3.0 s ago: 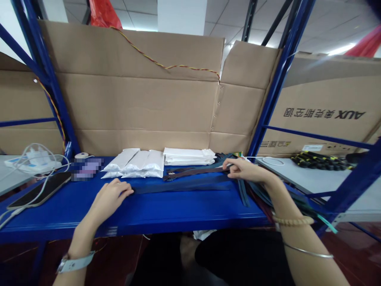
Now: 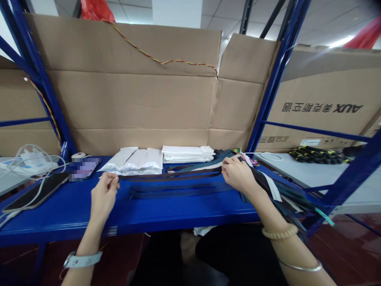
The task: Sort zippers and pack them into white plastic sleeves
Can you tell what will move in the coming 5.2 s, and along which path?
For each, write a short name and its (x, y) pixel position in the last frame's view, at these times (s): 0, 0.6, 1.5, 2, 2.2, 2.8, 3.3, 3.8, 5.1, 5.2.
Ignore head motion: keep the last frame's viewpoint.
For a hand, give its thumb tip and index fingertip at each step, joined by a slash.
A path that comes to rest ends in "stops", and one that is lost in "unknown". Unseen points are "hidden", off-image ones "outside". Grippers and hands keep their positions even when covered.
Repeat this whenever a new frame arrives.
dark brown zipper: (171, 175) (153, 187) (165, 184) (178, 180) (181, 195) (183, 191) stops
teal zipper: (205, 164) (205, 164) (205, 164) (205, 164) (205, 164) (205, 164) (198, 167) (198, 171) (160, 171) (160, 172)
left hand: (117, 180)/(117, 181) (181, 198)/(180, 201) (152, 187)/(150, 190) (129, 186)/(127, 191) (137, 193)/(132, 199) (150, 199)/(152, 195) (157, 189)/(157, 199) (164, 191)/(164, 200) (102, 178)/(101, 192) (106, 178)/(104, 191)
right hand: (224, 169)/(225, 173) (186, 183)/(193, 194) (202, 173)/(206, 167) (237, 166)/(235, 160) (234, 177)/(233, 175) (180, 174)/(177, 173) (179, 179)/(178, 180) (169, 198)/(169, 201) (219, 162)/(222, 168) (218, 164)/(221, 170)

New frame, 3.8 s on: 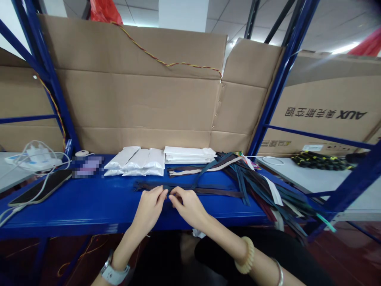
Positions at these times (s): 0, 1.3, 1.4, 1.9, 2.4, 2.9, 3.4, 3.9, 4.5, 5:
teal zipper: (202, 171) (165, 170) (165, 171) (137, 188) (136, 188) (136, 189) (164, 188) (186, 178) (186, 192) (186, 192)
left hand: (167, 190)/(167, 200) (106, 175)/(105, 189) (111, 176)/(108, 188) (167, 190)/(164, 197) (177, 197)/(176, 202) (171, 200)/(170, 210) (160, 192)/(158, 202) (131, 186)/(126, 196) (146, 186)/(142, 193) (159, 190)/(156, 196)
right hand: (172, 197)/(171, 200) (222, 163)/(224, 170) (221, 165)/(224, 172) (186, 180)/(193, 194) (178, 194)/(187, 201) (179, 199)/(182, 195) (192, 184)/(195, 179) (239, 163)/(241, 161) (193, 172)/(191, 172) (175, 174)/(174, 174)

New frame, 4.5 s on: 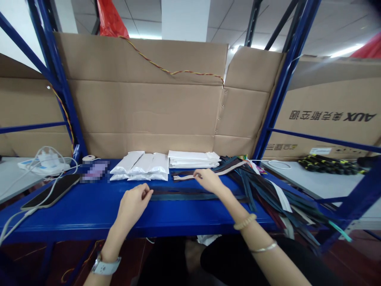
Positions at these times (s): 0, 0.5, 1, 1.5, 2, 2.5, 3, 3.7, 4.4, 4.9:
beige zipper: (219, 173) (216, 173) (214, 177) (210, 180) (171, 181) (176, 187) (165, 190) (139, 196) (137, 196) (187, 176)
left hand: (152, 190)/(148, 197) (164, 195)/(162, 201) (174, 195)/(172, 201) (173, 195)/(171, 201) (134, 182)/(132, 188) (125, 182)/(123, 187) (167, 192)/(167, 197) (181, 202)/(176, 207) (178, 200)/(176, 206) (142, 187)/(141, 191)
right hand: (198, 176)/(196, 177) (179, 179)/(178, 179) (184, 191)/(181, 191) (181, 196)/(180, 200) (205, 177)/(206, 181) (225, 170)/(226, 172) (199, 184)/(200, 188) (183, 199)/(181, 195) (185, 195)/(187, 202) (226, 163)/(227, 169)

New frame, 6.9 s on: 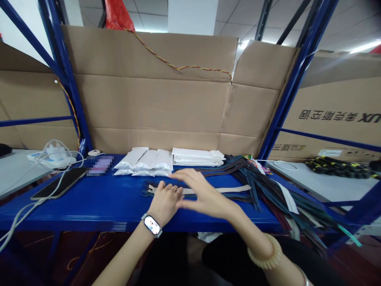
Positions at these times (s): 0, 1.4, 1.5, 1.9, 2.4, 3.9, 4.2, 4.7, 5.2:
dark brown zipper: (211, 173) (216, 182) (217, 182) (213, 181) (212, 181) (166, 184) (165, 185) (190, 174) (202, 171)
left hand: (184, 195)/(184, 196) (177, 188)/(178, 194) (177, 189)/(179, 195) (177, 191)/(179, 190) (177, 191)/(178, 194) (186, 194)/(186, 197) (183, 195)/(186, 200) (156, 184)/(155, 189) (145, 183)/(143, 187)
right hand: (177, 207)/(170, 178) (185, 189)/(184, 189) (186, 189)/(186, 186) (181, 193)/(184, 200) (183, 193)/(189, 200) (190, 179)/(199, 195) (184, 191)/(195, 191) (229, 162)/(239, 160) unknown

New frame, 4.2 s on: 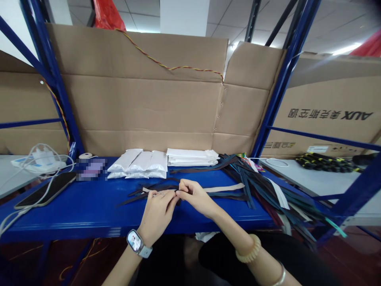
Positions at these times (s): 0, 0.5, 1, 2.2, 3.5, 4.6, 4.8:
dark brown zipper: (158, 188) (183, 175) (195, 172) (215, 193) stops
dark brown zipper: (202, 170) hidden hidden (212, 175) (207, 174) (162, 186) (149, 188)
left hand: (176, 197)/(179, 202) (148, 187)/(147, 192) (137, 186)/(136, 190) (165, 192)/(162, 193) (163, 190)/(164, 197) (166, 191)/(166, 197) (173, 196)/(174, 201)
right hand: (177, 193)/(188, 192) (221, 162)/(230, 159) unknown

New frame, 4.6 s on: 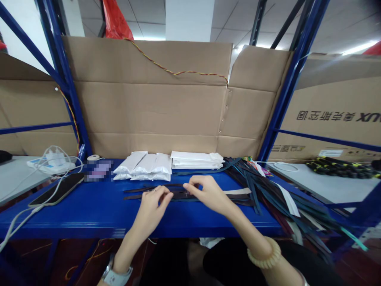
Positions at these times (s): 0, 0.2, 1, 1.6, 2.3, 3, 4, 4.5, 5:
dark brown zipper: (167, 188) (154, 189) (156, 188) (200, 172) (214, 197) stops
teal zipper: (211, 171) (211, 171) (211, 171) (213, 171) (214, 171) (215, 173) (205, 185) stops
left hand: (171, 193)/(171, 199) (177, 198)/(179, 203) (168, 195)/(169, 199) (140, 186)/(140, 190) (151, 190)/(151, 195) (169, 193)/(169, 197) (166, 191)/(167, 197) (170, 195)/(170, 199) (165, 194)/(168, 197)
right hand: (186, 185)/(192, 195) (177, 190)/(183, 202) (185, 187)/(189, 189) unknown

